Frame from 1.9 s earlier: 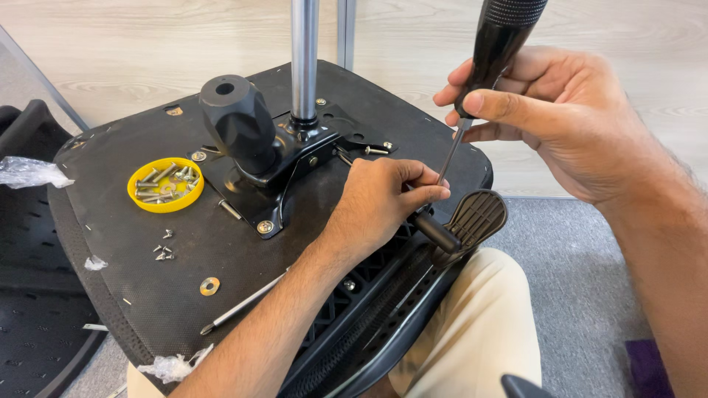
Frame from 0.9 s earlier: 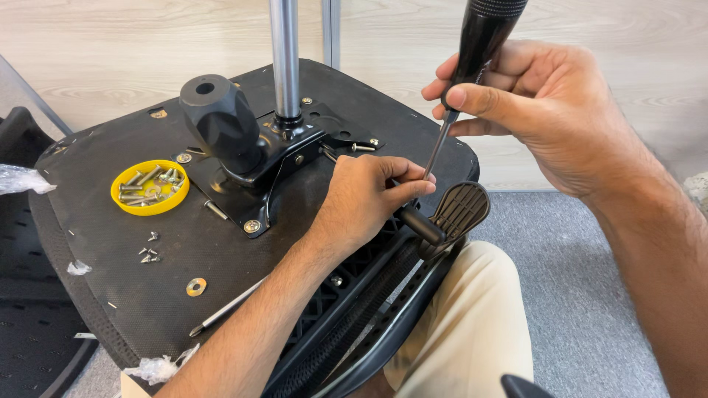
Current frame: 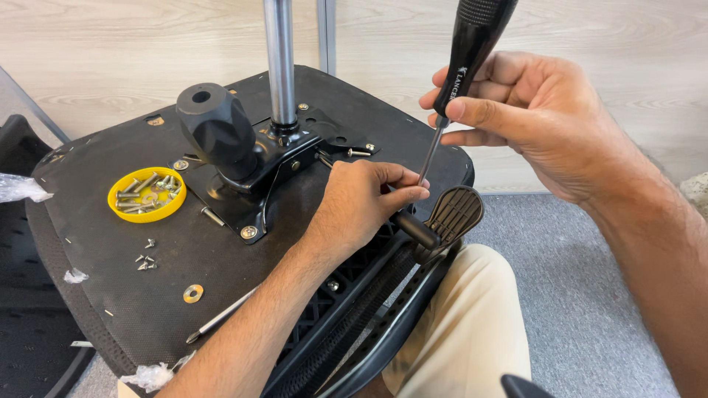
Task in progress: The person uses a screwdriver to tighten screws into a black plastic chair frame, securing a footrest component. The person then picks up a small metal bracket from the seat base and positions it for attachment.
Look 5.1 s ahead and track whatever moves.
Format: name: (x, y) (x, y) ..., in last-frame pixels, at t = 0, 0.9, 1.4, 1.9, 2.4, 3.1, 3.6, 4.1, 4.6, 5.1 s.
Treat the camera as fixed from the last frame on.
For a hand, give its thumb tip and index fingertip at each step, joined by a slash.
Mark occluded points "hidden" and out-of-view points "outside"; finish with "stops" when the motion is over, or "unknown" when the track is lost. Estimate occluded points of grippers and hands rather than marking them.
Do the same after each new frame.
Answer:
large black-handled screwdriver: (457, 80) (458, 83) (453, 83) (449, 85) (487, 93) (431, 112) (121, 208) (116, 247) (192, 233) (146, 233)
black office chair seat with tilt mechanism: (248, 214) (248, 214) (248, 214) (248, 214) (248, 214) (236, 215) (206, 222) (194, 229) (141, 234) (151, 222)
left hand: (424, 193)/(419, 185) (423, 194)/(419, 185) (422, 193)/(419, 186) (422, 192)/(421, 184) (425, 195)/(422, 185) (310, 294)/(287, 224) (328, 327)/(294, 233) (337, 304)/(308, 242) (180, 278)/(214, 273) (54, 160)/(27, 146)
right hand: (455, 109)/(443, 84) (449, 109)/(438, 88) (435, 106)/(448, 85) (449, 100)/(442, 82) (441, 114)/(451, 111) (415, 106)/(400, 113) (289, 170)/(299, 169) (279, 201)/(271, 179) (317, 197)/(297, 188) (305, 198)/(291, 193)

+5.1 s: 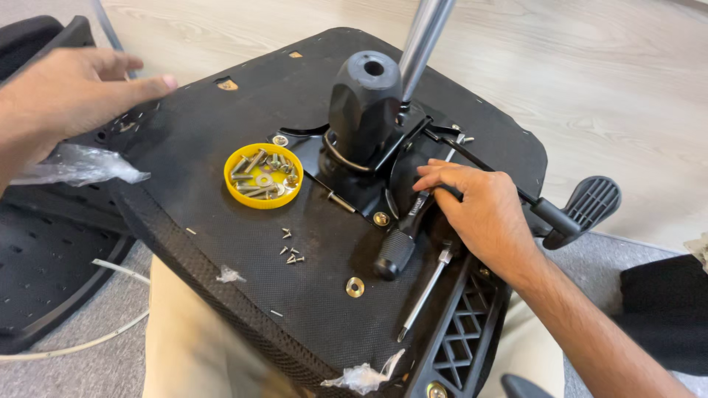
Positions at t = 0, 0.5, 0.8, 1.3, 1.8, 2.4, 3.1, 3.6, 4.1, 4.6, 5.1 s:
large black-handled screwdriver: (415, 212) (388, 182) (397, 111) stops
black office chair seat with tilt mechanism: (336, 190) (320, 177) (328, 174) (347, 158) (342, 157) (336, 150) (336, 150) (360, 169) (363, 166) (367, 160) (334, 155)
silver bolt: hidden hidden hidden hidden hidden hidden (342, 162) (385, 163) (369, 179) (353, 188) (373, 202)
left hand: (169, 93)/(136, 70) (190, 147)/(167, 156) (201, 176)/(153, 181) (220, 170)/(200, 203) (236, 146)/(236, 153) (330, 196)/(343, 166) (327, 175)/(335, 162) (254, 111)/(254, 127) (256, 109)/(269, 130) (258, 120)/(267, 137) (234, 170)/(230, 183)
right hand: (437, 191)/(422, 182) (433, 167)/(405, 168) (415, 170)/(403, 160) (325, 190)/(336, 179) (350, 171)/(357, 164) (337, 191)/(351, 183) (347, 162)/(349, 146) (392, 160)/(389, 155) (371, 185)/(375, 172) (356, 193)/(360, 184) (367, 200)/(371, 186)

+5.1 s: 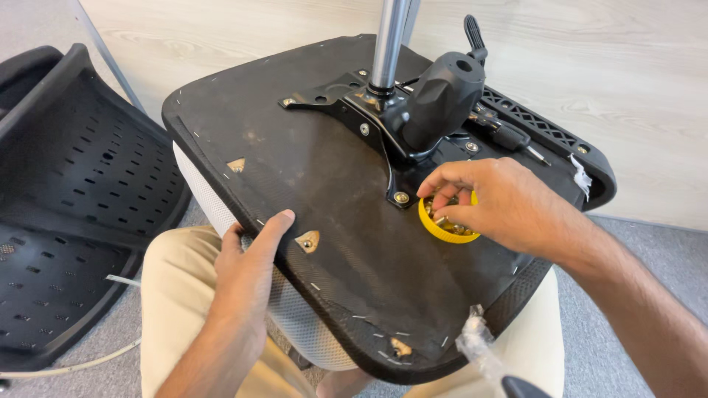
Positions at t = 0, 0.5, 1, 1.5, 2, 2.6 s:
silver bolt: (435, 210) (391, 198) (343, 257) (339, 248) (339, 250) (340, 254)
left hand: (285, 211)/(263, 222) (315, 246)/(286, 209) (325, 266)/(328, 253) (330, 266)/(331, 259) (340, 262)/(326, 254) (342, 270)/(343, 252)
right hand: (432, 210)/(426, 194) (405, 201)/(397, 184) (348, 266)/(342, 244) (341, 264)/(345, 246) (342, 267)/(347, 251) (341, 268)/(344, 252)

